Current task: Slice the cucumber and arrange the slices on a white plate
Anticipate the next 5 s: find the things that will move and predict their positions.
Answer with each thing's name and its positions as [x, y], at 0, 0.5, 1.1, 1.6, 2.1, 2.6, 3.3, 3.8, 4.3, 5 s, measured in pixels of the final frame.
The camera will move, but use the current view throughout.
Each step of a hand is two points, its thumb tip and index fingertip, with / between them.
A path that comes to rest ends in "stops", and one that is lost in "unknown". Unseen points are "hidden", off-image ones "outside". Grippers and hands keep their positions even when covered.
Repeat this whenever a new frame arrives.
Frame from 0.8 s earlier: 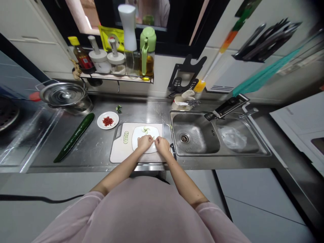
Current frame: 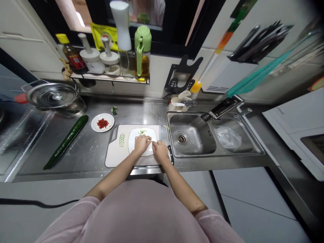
left hand: [151, 140]/[151, 140] [151, 138]/[151, 139] [151, 138]/[151, 139] [151, 138]/[151, 139] [150, 138]/[150, 137] [151, 139]/[151, 139] [151, 139]/[151, 139] [140, 146]/[141, 146] [119, 145]/[116, 145] [122, 144]/[121, 142]
right hand: [153, 145]/[153, 143] [152, 143]/[153, 142] [153, 142]/[153, 142] [153, 142]/[153, 142] [157, 141]/[157, 141] [153, 143]/[153, 143] [153, 143]/[153, 144] [162, 141]/[161, 140] [159, 143]/[157, 142] [156, 144]/[155, 143]

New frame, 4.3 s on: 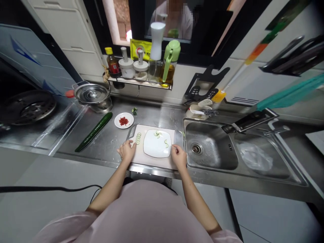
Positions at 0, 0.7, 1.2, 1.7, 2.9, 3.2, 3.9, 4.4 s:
thin cucumber slice: [137, 142] [138, 141] [154, 141] [157, 140] [160, 142] [161, 142] [162, 142] [166, 140]
left hand: [135, 143]/[133, 142] [139, 142]/[138, 140] [153, 142]/[151, 137] [157, 140]/[156, 139] [160, 142]/[159, 136] [161, 142]/[160, 137] [162, 141]/[161, 139] [164, 140]/[164, 139]
right hand: [174, 147]/[172, 146] [171, 148]/[169, 147] [156, 141]/[155, 139] [158, 140]/[159, 141] [162, 142]/[161, 144] [161, 142]/[163, 145] [162, 141]/[164, 142] [168, 138]/[168, 139]

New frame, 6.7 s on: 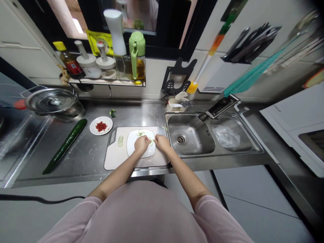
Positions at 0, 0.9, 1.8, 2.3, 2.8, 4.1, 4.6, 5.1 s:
thin cucumber slice: [120, 144] [120, 144] [120, 144] [121, 142] [134, 143] [137, 141] [139, 145] [141, 151]
left hand: [150, 140]/[148, 141] [125, 152]/[125, 152] [120, 146]/[117, 144] [122, 142]/[121, 140] [134, 143]/[133, 140] [137, 140]/[135, 133] [139, 144]/[139, 138] [139, 151]/[140, 148]
right hand: [154, 140]/[155, 140] [167, 142]/[167, 142] [158, 147]/[159, 146] [154, 147]/[154, 147] [135, 141]/[136, 142] [139, 141]/[139, 144] [141, 146]/[141, 148] [143, 153]/[143, 154]

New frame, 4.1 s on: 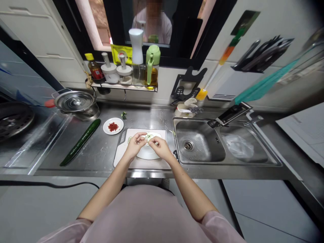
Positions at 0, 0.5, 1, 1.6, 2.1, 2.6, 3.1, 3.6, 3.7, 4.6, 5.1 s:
thin cucumber slice: [148, 141] [149, 145] [149, 153] [148, 154] stops
thin cucumber slice: [130, 142] [130, 142] [130, 142] [130, 142] [130, 142] [130, 142] [130, 142] [130, 142] [130, 142] [130, 141] [145, 143]
left hand: [148, 141]/[146, 134] [149, 144]/[149, 139] [147, 153]/[149, 149] [146, 153]/[147, 151] [146, 153]/[148, 151] [146, 152]/[148, 152] [132, 145]/[133, 142] [126, 146]/[126, 143] [125, 146]/[125, 142] [131, 141]/[130, 140] [146, 144]/[143, 139]
right hand: [149, 141]/[149, 144] [150, 147]/[151, 149] [150, 155]/[151, 156] [151, 155]/[150, 156] [149, 157]/[150, 157] [150, 157]/[150, 157] [163, 149]/[161, 145] [172, 149]/[170, 147] [172, 150]/[170, 147] [169, 149]/[168, 147] [148, 143]/[148, 143]

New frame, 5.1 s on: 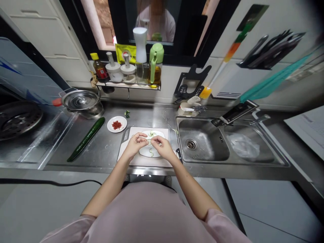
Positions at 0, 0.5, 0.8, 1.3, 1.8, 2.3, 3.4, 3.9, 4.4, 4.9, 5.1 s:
thin cucumber slice: [149, 140] [150, 142] [150, 142] [149, 143] [151, 144] [151, 142] [151, 151] stops
left hand: [149, 141]/[146, 137] [150, 143]/[150, 137] [150, 143]/[150, 137] [149, 139]/[149, 136] [151, 141]/[148, 133] [150, 141]/[149, 132] [149, 152]/[150, 152] [148, 152]/[149, 152] [150, 150]/[149, 151] stops
right hand: [152, 141]/[151, 141] [152, 142]/[152, 144] [151, 141]/[152, 144] [152, 142]/[151, 144] [153, 143]/[153, 146] [152, 143]/[153, 145] [153, 150]/[152, 150] [153, 149]/[153, 150] [156, 150]/[157, 150] stops

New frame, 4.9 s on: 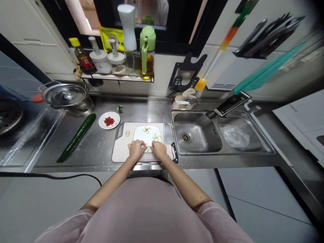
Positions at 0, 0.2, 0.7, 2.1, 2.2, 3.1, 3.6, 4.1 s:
thin cucumber slice: [128, 134] [128, 134] [128, 134] [135, 134] [138, 134] [145, 137] [144, 138] [142, 138]
left hand: [146, 145]/[145, 147] [146, 145]/[145, 146] [142, 142]/[143, 141] [134, 133]/[133, 132] [138, 134]/[136, 132] [143, 138]/[144, 137] [143, 138]/[143, 137] [142, 136]/[142, 136]
right hand: [151, 146]/[153, 145] [152, 145]/[153, 145] [152, 144]/[152, 144] [155, 141]/[154, 144] [152, 138]/[152, 140] [146, 136]/[146, 138] [145, 138]/[146, 140] [144, 138]/[144, 141]

